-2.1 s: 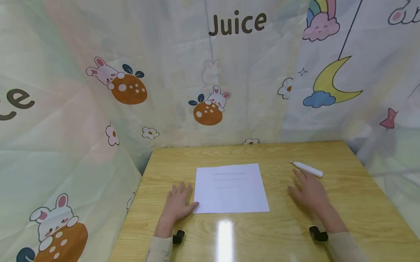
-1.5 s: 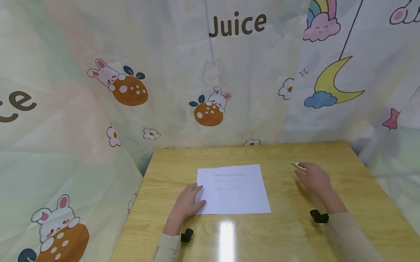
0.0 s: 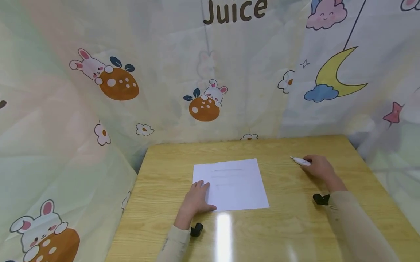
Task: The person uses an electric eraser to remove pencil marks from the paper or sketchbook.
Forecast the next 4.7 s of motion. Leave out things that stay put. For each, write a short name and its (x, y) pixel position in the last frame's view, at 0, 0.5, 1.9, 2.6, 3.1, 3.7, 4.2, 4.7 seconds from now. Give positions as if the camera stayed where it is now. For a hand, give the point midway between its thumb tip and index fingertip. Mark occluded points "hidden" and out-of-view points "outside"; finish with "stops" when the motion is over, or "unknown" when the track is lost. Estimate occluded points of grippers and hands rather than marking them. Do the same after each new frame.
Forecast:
white electric eraser pen: (303, 162) (301, 160) (270, 167) (261, 169) (261, 171) (255, 172) stops
right hand: (305, 164) (303, 163) (268, 168) (260, 170) (260, 172) (255, 174) stops

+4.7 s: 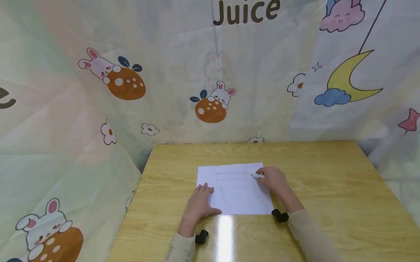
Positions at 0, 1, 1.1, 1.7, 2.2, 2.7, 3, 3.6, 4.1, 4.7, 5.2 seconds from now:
white electric eraser pen: (259, 176) (258, 175) (258, 174) (257, 174) (258, 177) (258, 175) (259, 175) (256, 174) stops

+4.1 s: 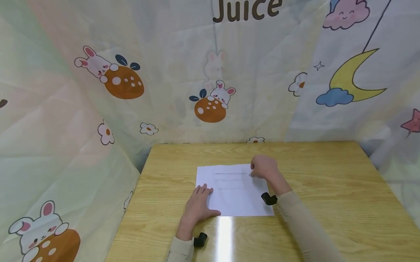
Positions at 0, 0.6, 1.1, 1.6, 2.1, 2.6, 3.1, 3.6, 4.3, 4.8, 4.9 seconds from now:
white electric eraser pen: (252, 171) (252, 171) (255, 173) (256, 173) (258, 175) stops

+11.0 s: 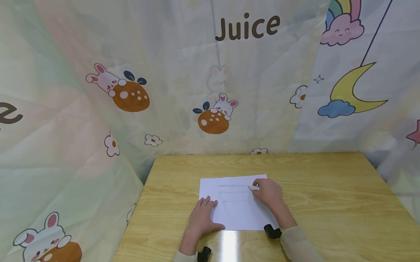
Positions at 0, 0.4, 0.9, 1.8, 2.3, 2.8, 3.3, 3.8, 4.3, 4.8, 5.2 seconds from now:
white electric eraser pen: (255, 188) (252, 188) (252, 188) (251, 188) (250, 188) (248, 187) (250, 186) (249, 189) stops

